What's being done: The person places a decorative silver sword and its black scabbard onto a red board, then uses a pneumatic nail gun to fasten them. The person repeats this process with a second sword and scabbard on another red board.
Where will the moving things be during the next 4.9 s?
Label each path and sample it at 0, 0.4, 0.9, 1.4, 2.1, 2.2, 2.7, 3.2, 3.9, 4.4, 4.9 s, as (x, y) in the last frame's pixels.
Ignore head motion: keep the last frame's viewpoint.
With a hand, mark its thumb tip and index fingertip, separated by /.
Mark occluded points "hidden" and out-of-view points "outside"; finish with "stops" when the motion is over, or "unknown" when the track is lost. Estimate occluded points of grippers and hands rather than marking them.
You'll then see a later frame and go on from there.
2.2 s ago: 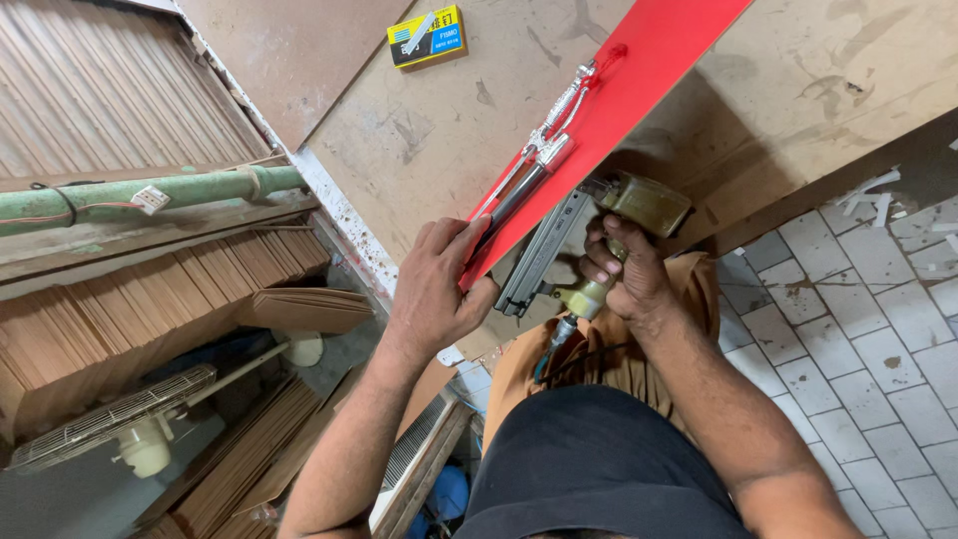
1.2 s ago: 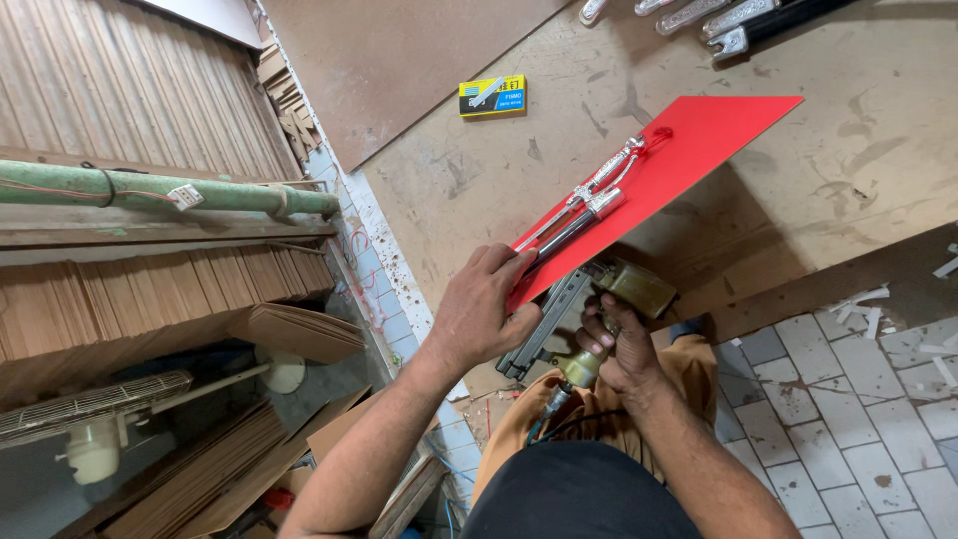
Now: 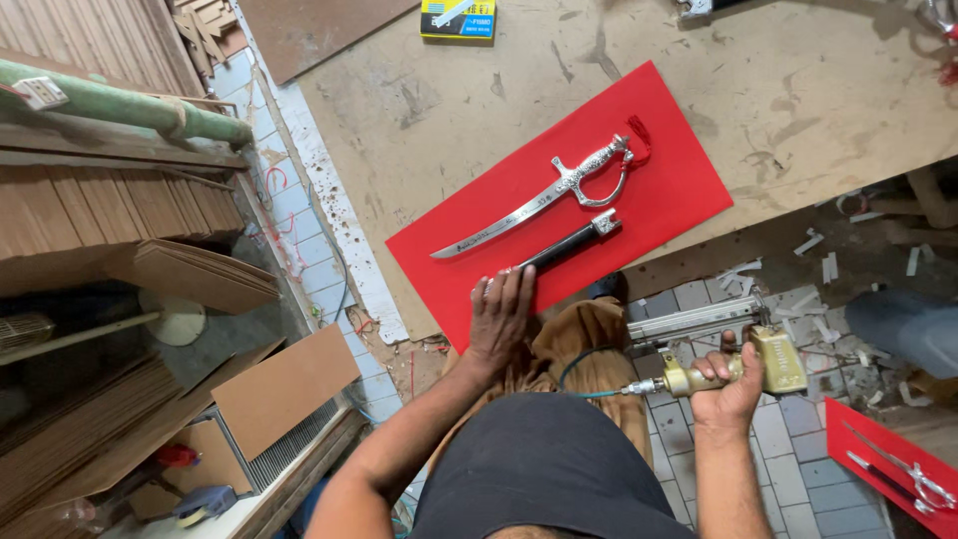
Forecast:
red board with mounted silver sword and black scabbard: (558, 210) (617, 151) (641, 122) (645, 126) (644, 124) (646, 126) (642, 129) (644, 125) (606, 166) (532, 208) (553, 205)
olive-green pneumatic nail gun: (726, 352) (650, 305) (576, 284) (575, 285) (564, 294) (566, 294) (567, 290) (555, 303) (609, 292) (815, 143) (883, 119)
left hand: (523, 300)/(530, 266) (502, 300)/(502, 229) (510, 285)/(520, 215) (508, 289)/(518, 221) (510, 288)/(517, 217) (510, 290)/(518, 218) (508, 290)/(517, 220) (512, 286)/(519, 218) (519, 304)/(515, 235) (517, 275)/(505, 252) (537, 278)/(526, 263)
right hand: (752, 346)/(753, 334) (668, 290)/(667, 289) (593, 273)/(582, 270) (590, 273)/(581, 269) (578, 283)/(567, 282) (580, 276)/(567, 281) (580, 275)/(571, 278) (565, 288)/(558, 288) (623, 281)/(621, 276) (802, 179)/(858, 120) (640, 210)/(645, 200)

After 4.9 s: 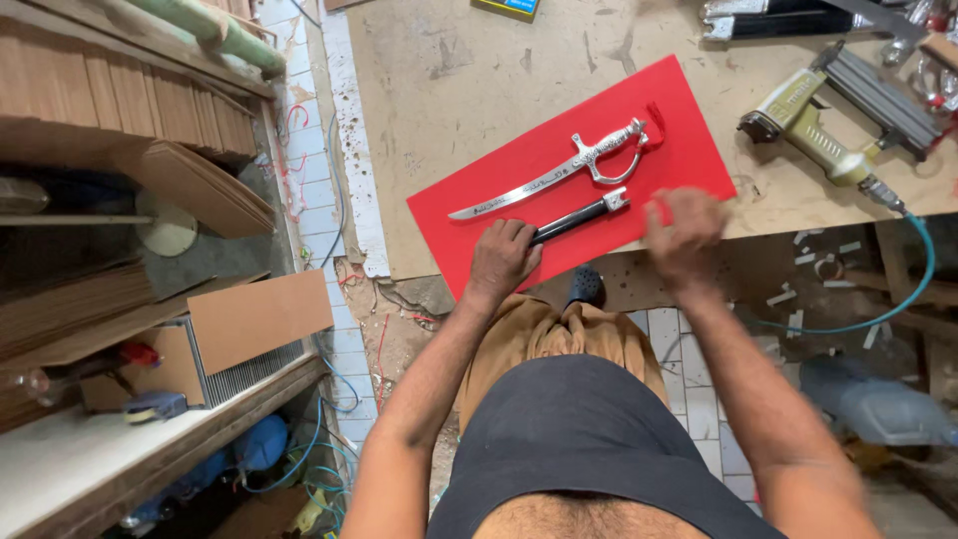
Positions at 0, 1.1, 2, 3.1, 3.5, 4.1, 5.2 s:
red board with mounted silver sword and black scabbard: (572, 183) (639, 215) (639, 217) (635, 214) (639, 217) (626, 217) (608, 233)
left hand: (539, 250)/(532, 232) (556, 233)/(553, 212) (555, 234)/(553, 214) (554, 232)/(551, 217) (557, 231)/(554, 215) (540, 331)/(543, 325) (569, 344)/(587, 337)
right hand: (653, 208)/(660, 199) (615, 273)/(621, 270) (604, 254)/(631, 258) (617, 268)/(620, 269) (618, 269)/(622, 272) (609, 287)/(615, 283) (641, 258)/(647, 260)

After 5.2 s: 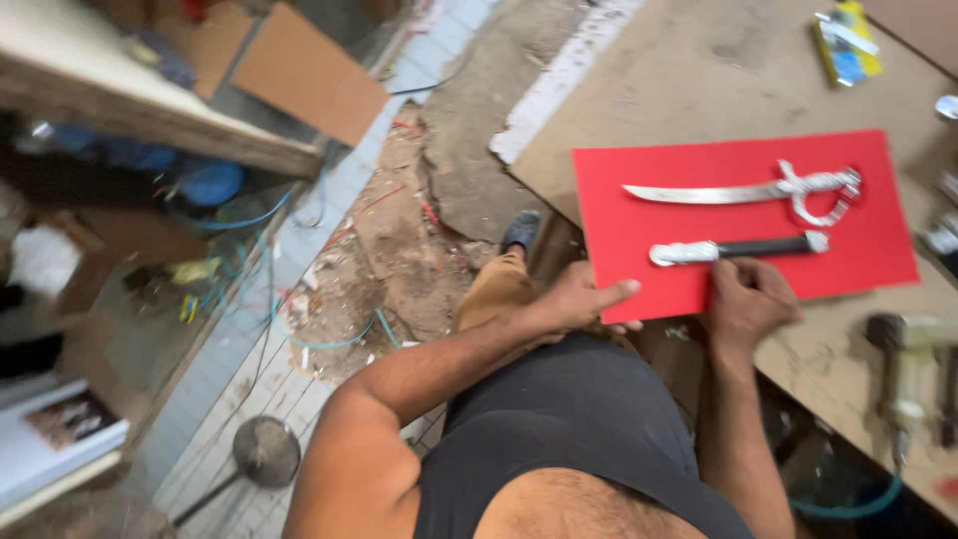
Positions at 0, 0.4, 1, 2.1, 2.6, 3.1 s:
red board with mounted silver sword and black scabbard: (744, 225) (722, 213) (721, 208) (705, 191) (902, 387) outside
left hand: (636, 283)/(644, 289) (619, 273)/(627, 285) (623, 275)/(628, 290) (592, 257)/(599, 255) (684, 201)/(704, 169) (794, 494)/(896, 506)
right hand: (731, 265)/(732, 270) (729, 247)/(733, 261) (715, 251)/(716, 256) (755, 253)/(739, 233) outside outside

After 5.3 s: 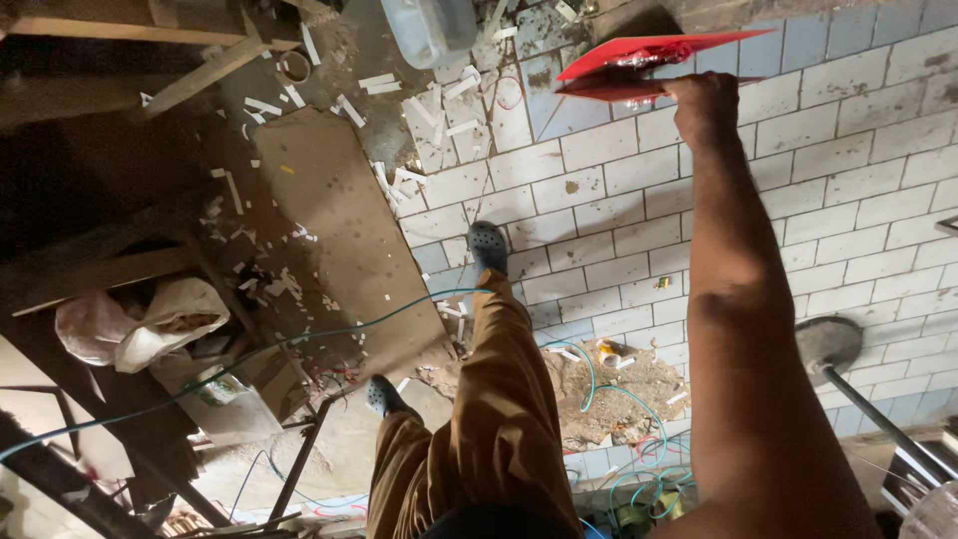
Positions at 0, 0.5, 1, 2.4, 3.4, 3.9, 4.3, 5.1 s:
red board with mounted silver sword and black scabbard: (656, 51) (595, 81) (595, 81) hidden hidden hidden hidden hidden
silver sword with red tassel: outside outside outside outside outside outside outside (113, 233)
right hand: (676, 99)/(657, 93) (606, 185)/(607, 181) (547, 458)/(543, 433) outside outside outside outside outside

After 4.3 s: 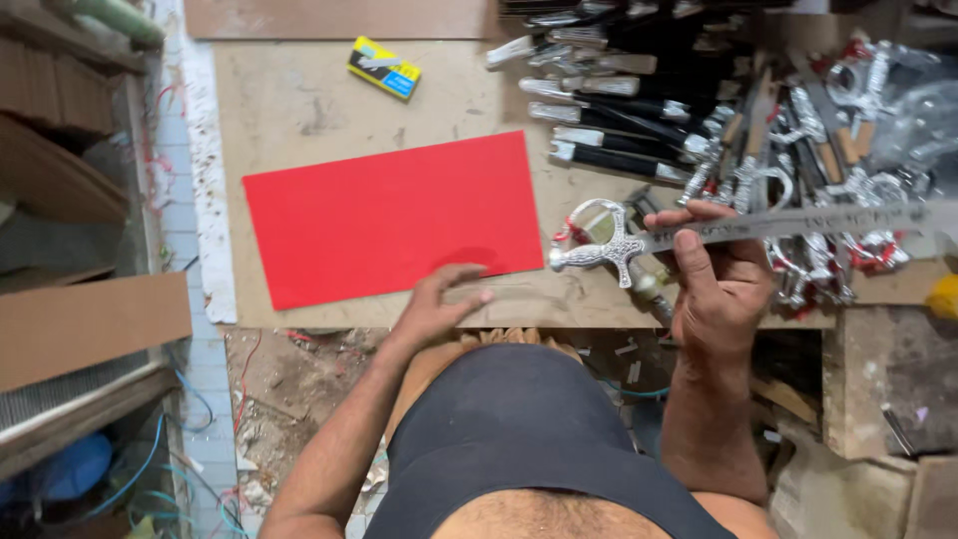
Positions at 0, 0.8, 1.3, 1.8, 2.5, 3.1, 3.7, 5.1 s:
silver sword with red tassel: (718, 231) (570, 272) (565, 273) (555, 281) (560, 283) (480, 302) (448, 315) (476, 351)
left hand: (484, 302)/(478, 273) (406, 263)/(418, 261) (387, 255)/(414, 261) (383, 261)/(404, 271) (411, 272)/(401, 276) (353, 253)/(375, 239) (431, 343)/(444, 299) (445, 377)/(442, 358)
right hand: (678, 237)/(685, 212) (524, 270)/(520, 258) (535, 269)/(534, 258) (538, 276)/(531, 266) (545, 276)/(540, 265) (580, 266)/(592, 209) (411, 341)/(389, 323) (438, 284)/(413, 271)

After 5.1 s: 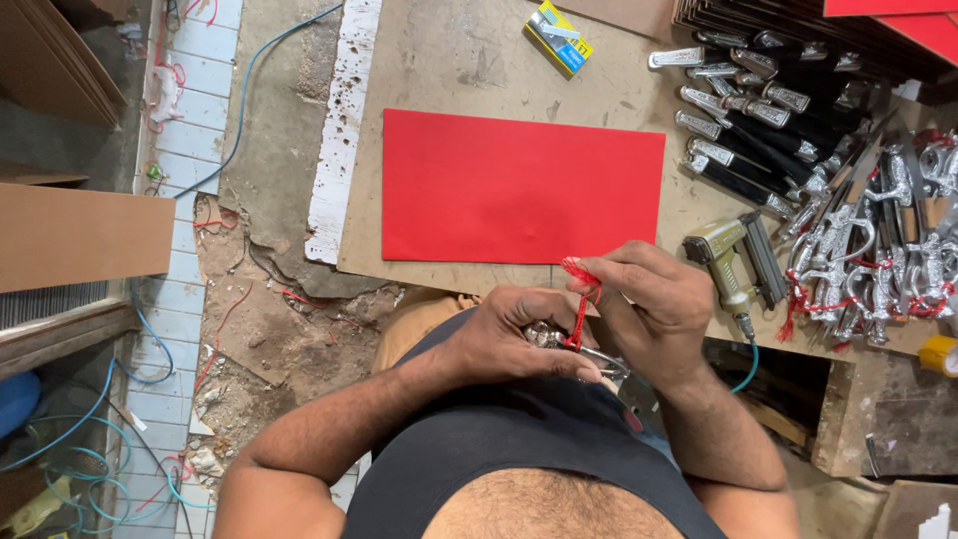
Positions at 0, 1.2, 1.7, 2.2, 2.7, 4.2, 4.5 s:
silver sword with red tassel: (581, 350) (585, 365) (522, 245) (524, 203) stops
left hand: (584, 375)/(578, 355) (583, 353)/(560, 337) (440, 199)/(445, 220) (454, 197)/(441, 197) (450, 212)/(434, 172) (439, 208)/(432, 189) (440, 209)/(428, 183)
right hand: (595, 277)/(584, 259) (608, 295)/(614, 288) (589, 288)/(598, 248) (598, 219)/(602, 201) (509, 257)/(531, 217) (610, 219)/(617, 208) (609, 221)/(620, 205)

